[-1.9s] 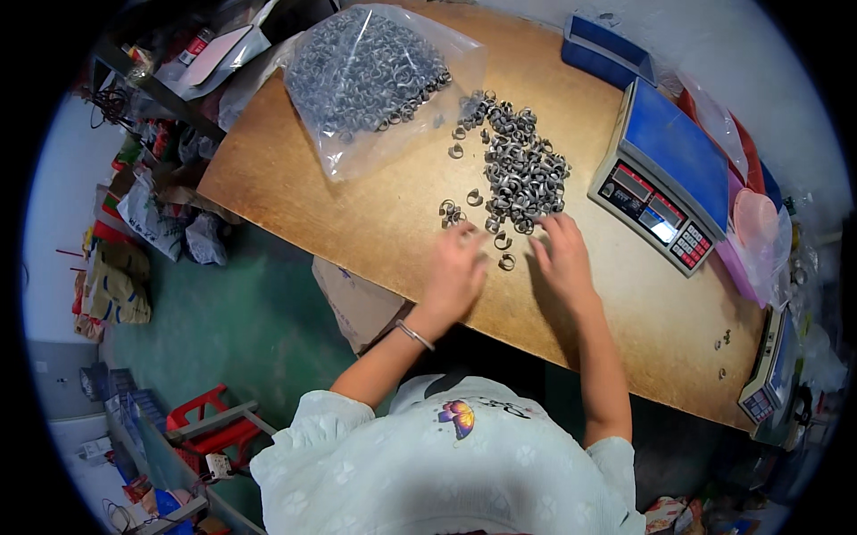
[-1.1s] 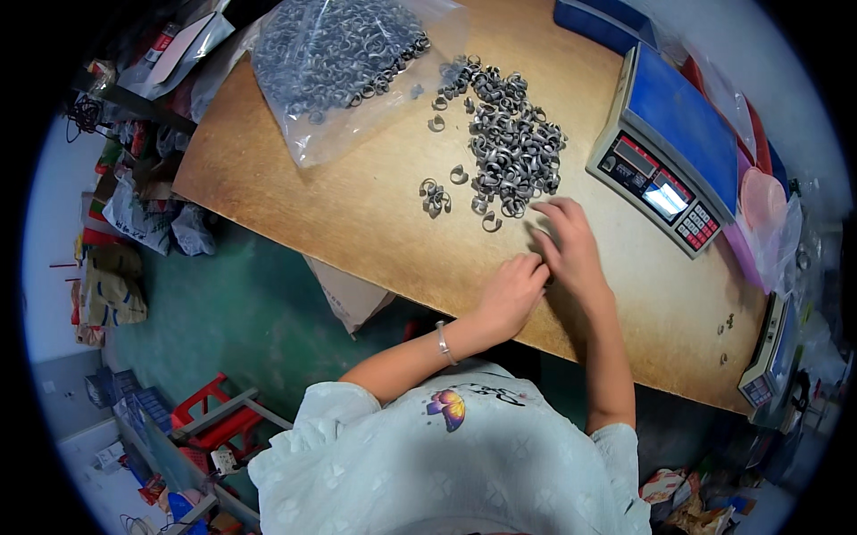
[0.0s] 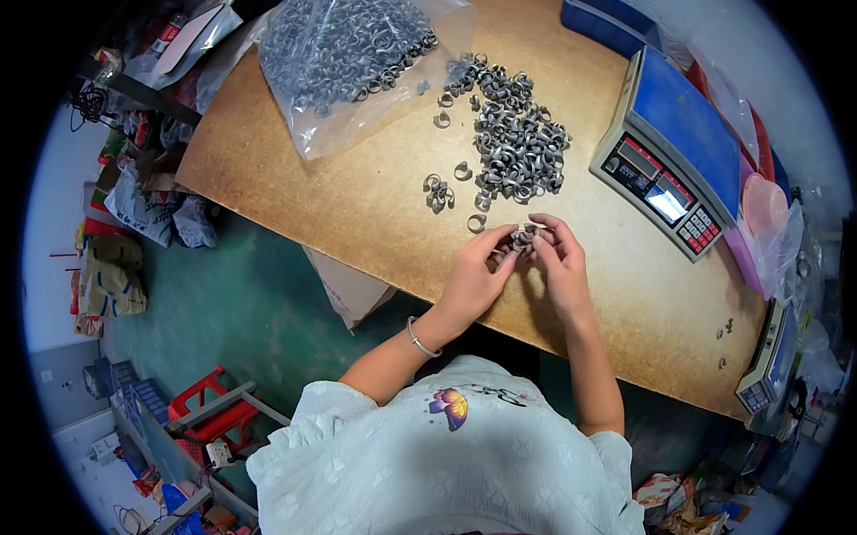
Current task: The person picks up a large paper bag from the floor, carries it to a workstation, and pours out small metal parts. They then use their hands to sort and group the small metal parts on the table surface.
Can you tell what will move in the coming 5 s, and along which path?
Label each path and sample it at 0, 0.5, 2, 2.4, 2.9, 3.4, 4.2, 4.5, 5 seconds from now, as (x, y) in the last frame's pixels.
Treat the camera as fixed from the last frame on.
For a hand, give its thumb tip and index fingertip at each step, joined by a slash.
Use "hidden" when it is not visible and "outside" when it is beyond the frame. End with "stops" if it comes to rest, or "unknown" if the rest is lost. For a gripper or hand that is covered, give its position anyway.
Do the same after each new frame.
large brown paper bag with white lining: (349, 286) (349, 286) (349, 286) (349, 286) (341, 254) (323, 293) (339, 278) (367, 275) (361, 287)
small handful of metal rings: hidden hidden (386, 221) (339, 217) (380, 310) (329, 265) hidden hidden hidden
small bunch of metal rings: (524, 238) (523, 266) (560, 268) (553, 271) (553, 271) (553, 271) (553, 271) (553, 271) (535, 258)
left hand: (515, 260)/(512, 227) (510, 257)/(516, 253) (390, 234)/(392, 223) (339, 217)/(339, 206) (374, 298)/(383, 293) (335, 265)/(341, 258) (383, 321)/(383, 294) (417, 290)/(415, 265) (413, 311)/(405, 307)
right hand: (536, 238)/(528, 224) (537, 261)/(532, 247) (555, 274)/(567, 252) (412, 344)/(404, 334) (398, 242)/(402, 224) (372, 340)/(358, 331) (415, 313)/(402, 303) (442, 354)/(435, 328) (532, 269)/(539, 256)

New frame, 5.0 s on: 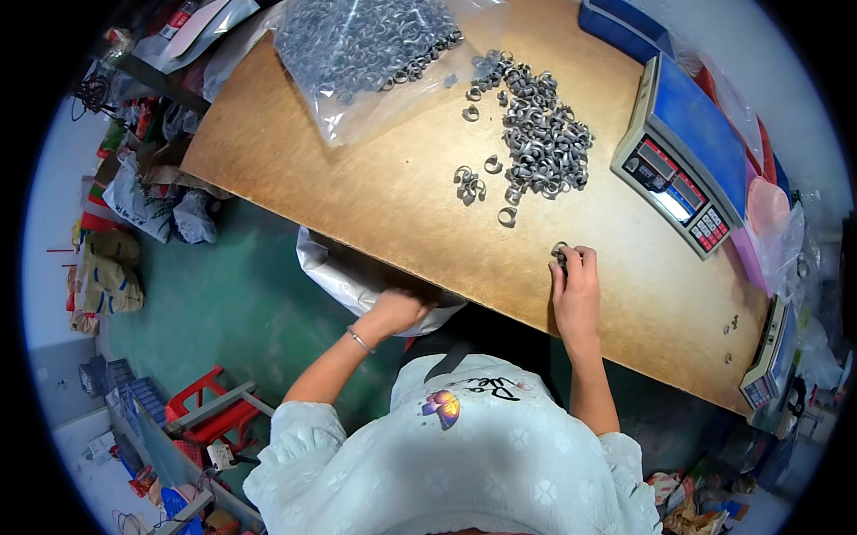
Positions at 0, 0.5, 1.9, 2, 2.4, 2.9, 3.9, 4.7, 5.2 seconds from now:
large brown paper bag with white lining: (375, 284) (374, 286) (382, 290) (379, 288) (375, 283) (367, 283) (372, 276) (346, 282) (348, 288)
small bunch of metal rings: (560, 253) (532, 247) (494, 272) (429, 293) hidden hidden hidden hidden hidden
small bunch of metal rings: hidden hidden (511, 195) (511, 195) (511, 195) (511, 195) (511, 195) (412, 289) hidden
left hand: (430, 307)/(421, 304) (425, 331)/(411, 325) (443, 333)/(435, 320) (436, 335)/(430, 321) (417, 348)/(416, 333) (466, 291)/(466, 279) (429, 313)/(424, 308) (417, 327)/(426, 320) (418, 329)/(414, 327)
right hand: (556, 264)/(562, 251) (530, 254)/(535, 248) (497, 281)/(501, 272) (439, 304)/(443, 293) (411, 330)/(395, 315) (513, 242)/(519, 223) (533, 209)/(541, 197) (423, 291)/(405, 275) (455, 277)/(449, 265)

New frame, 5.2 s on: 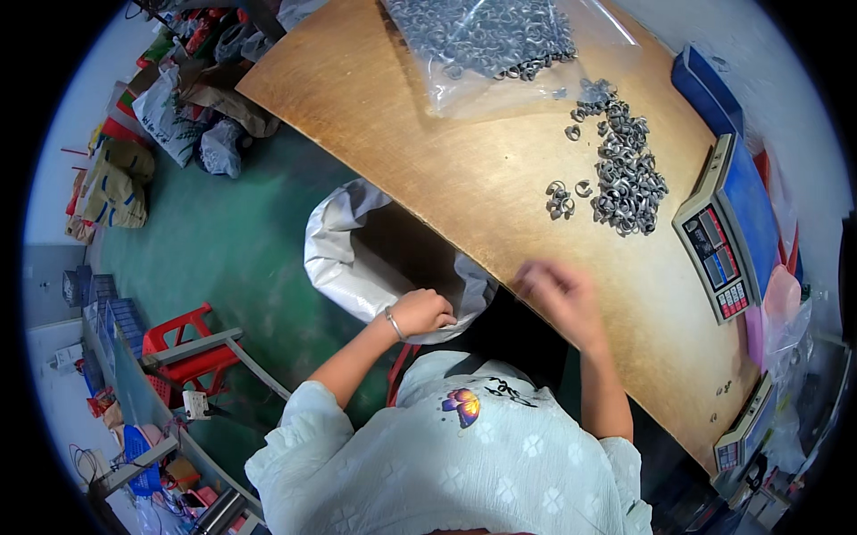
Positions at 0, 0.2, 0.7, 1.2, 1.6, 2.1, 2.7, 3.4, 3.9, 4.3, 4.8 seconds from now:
large brown paper bag with white lining: (398, 262) (398, 259) (412, 262) (401, 257) (404, 259) (416, 261) (421, 262) (412, 263) (428, 264) stops
small bunch of metal rings: (583, 189) (583, 189) (591, 193) (453, 289) hidden hidden hidden hidden hidden hidden hidden
small bunch of metal rings: (560, 201) (560, 201) (560, 201) (560, 201) (560, 201) (578, 231) (617, 247) hidden hidden hidden hidden
metal ring clamp: hidden hidden hidden hidden hidden (556, 244) (556, 272) hidden hidden hidden hidden
small bunch of metal rings: hidden hidden hidden hidden hidden hidden hidden hidden (637, 230) (642, 257) (645, 267)
left hand: (452, 321)/(447, 318) (468, 313)/(455, 312) (474, 310)/(453, 309) (473, 322)/(467, 317) (465, 332)/(460, 327) (472, 326)/(464, 320) (473, 322)/(464, 317) (467, 334)/(463, 325) (473, 325)/(466, 319) stops
right hand: (527, 285)/(521, 270) (580, 209)/(586, 200) (602, 201)/(597, 193) (458, 288)/(451, 286) (494, 303)/(496, 290) (591, 223)/(581, 225) (626, 226)/(605, 227) (538, 287)/(547, 270) (633, 234)/(637, 234) (653, 253)/(648, 254) (662, 267)/(653, 264)

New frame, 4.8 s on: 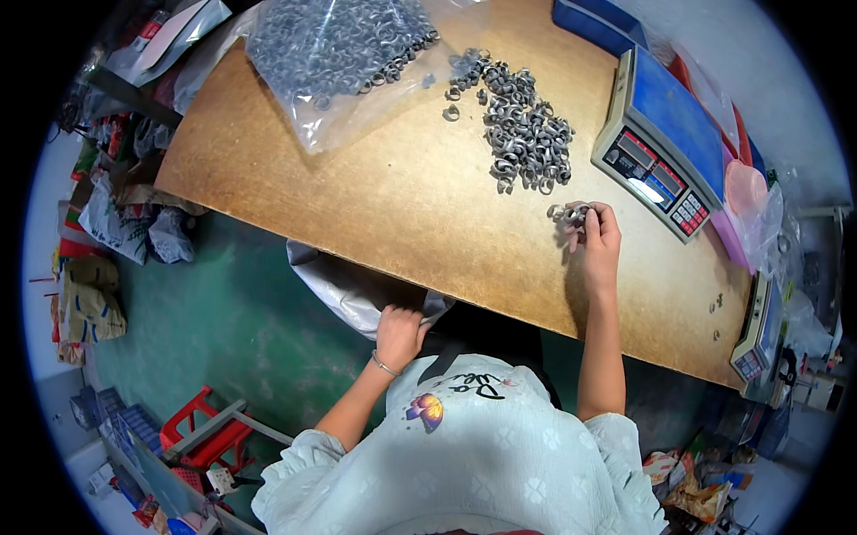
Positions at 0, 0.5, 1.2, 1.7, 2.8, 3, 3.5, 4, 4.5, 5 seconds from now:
small bunch of metal rings: (572, 215) (403, 299) hidden hidden hidden hidden hidden hidden hidden hidden
small bunch of metal rings: hidden hidden hidden hidden (481, 243) (392, 285) hidden hidden hidden hidden
small bunch of metal rings: hidden hidden hidden hidden hidden hidden (541, 185) (517, 223) (376, 291) hidden
right hand: (590, 209)/(580, 209) (408, 288)/(403, 283) (569, 221)/(548, 224) (419, 319)/(416, 302) (492, 246)/(481, 251) (398, 299)/(399, 290) (525, 187)/(539, 189) (522, 222)/(512, 214) (412, 306)/(402, 284) (547, 182)/(539, 174)

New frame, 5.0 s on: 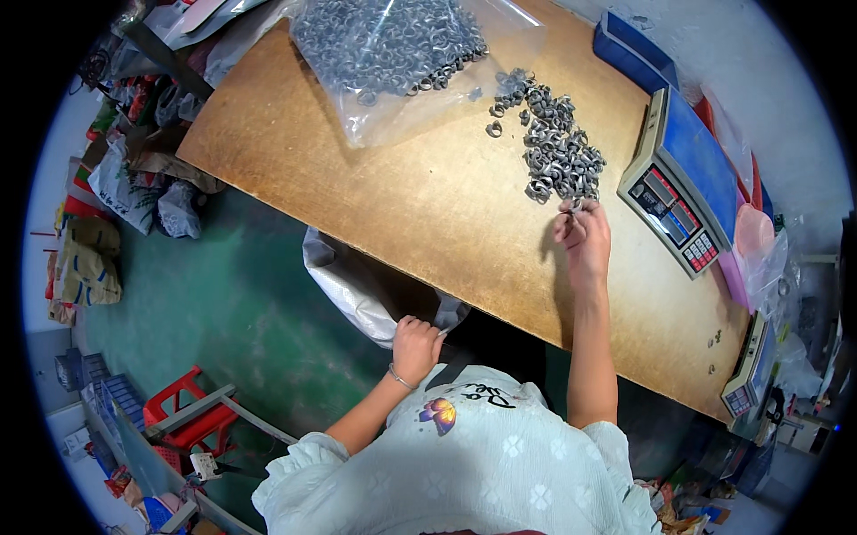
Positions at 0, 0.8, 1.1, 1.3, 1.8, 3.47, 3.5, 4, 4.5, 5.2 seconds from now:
large brown paper bag with white lining: (379, 290) (383, 293) (385, 292) (389, 292) (389, 293) (384, 291) (383, 291) (373, 289) (390, 293) (399, 294)
small bunch of metal rings: (573, 209) (588, 235) (599, 253) (599, 253) (599, 253) (599, 253) (599, 253) (599, 253) (600, 252) (603, 261)
small bunch of metal rings: hidden (592, 203) (592, 203) (596, 198) (596, 227) hidden hidden hidden hidden hidden
metal ring clamp: hidden hidden hidden hidden hidden (592, 223) (584, 226) (430, 299) hidden hidden
left hand: (443, 337)/(436, 337) (443, 336)/(436, 338) (443, 333)/(436, 335) (444, 332)/(437, 335) (443, 333)/(434, 335) (444, 336)/(438, 338) (442, 336)/(436, 338) (444, 340)/(439, 338) (445, 337)/(439, 339) (442, 323)/(441, 308)
right hand: (579, 209)/(572, 200) (595, 238)/(599, 236) (621, 232)/(619, 229) (598, 198)/(603, 197) (603, 219)/(597, 221) (546, 227)/(554, 215) (564, 221)/(573, 211) (428, 296)/(435, 289) (596, 261)/(609, 245) (611, 261)/(605, 257)

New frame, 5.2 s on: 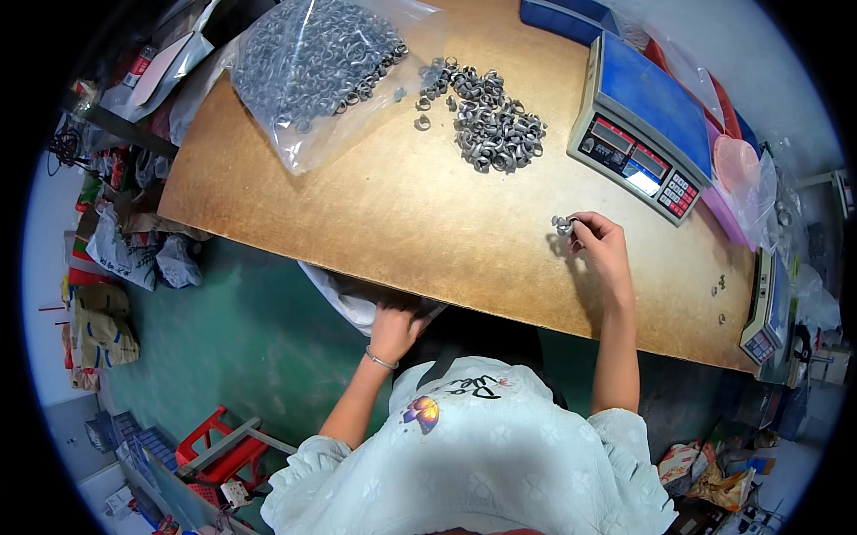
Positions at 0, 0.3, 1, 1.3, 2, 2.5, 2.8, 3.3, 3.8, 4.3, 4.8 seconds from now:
large brown paper bag with white lining: (368, 301) (368, 299) (357, 294) (358, 290) (358, 290) (358, 290) (358, 290) (358, 290) (356, 300) (353, 307) (354, 312)
small bunch of metal rings: (564, 226) (546, 231) hidden hidden hidden hidden hidden hidden hidden hidden hidden
metal ring clamp: hidden hidden hidden (461, 194) (443, 186) (468, 227) (476, 235) hidden hidden hidden hidden
small bunch of metal rings: hidden hidden hidden (505, 184) (558, 220) (550, 225) stops
small bunch of metal rings: hidden hidden hidden hidden (522, 194) (539, 186) (536, 210) (601, 195) (579, 204) hidden hidden
left hand: (423, 321)/(419, 307) (418, 316)/(418, 304) (417, 309)/(416, 297) (428, 303)/(424, 295) (451, 195)/(454, 172) (465, 221)/(472, 208) (472, 223)/(489, 215) (427, 334)/(435, 341) (370, 255)/(380, 243) (428, 330)/(408, 340) (426, 346)/(414, 339)
right hand: (573, 225)/(566, 222) (555, 230)/(548, 228) (518, 168)/(532, 140) (514, 199)/(508, 186) (570, 192)/(569, 192) (537, 195)/(544, 185) (532, 216)/(529, 211) (603, 205)/(605, 190) (586, 187)/(572, 183) (521, 173)/(520, 177) (420, 246)/(417, 231)

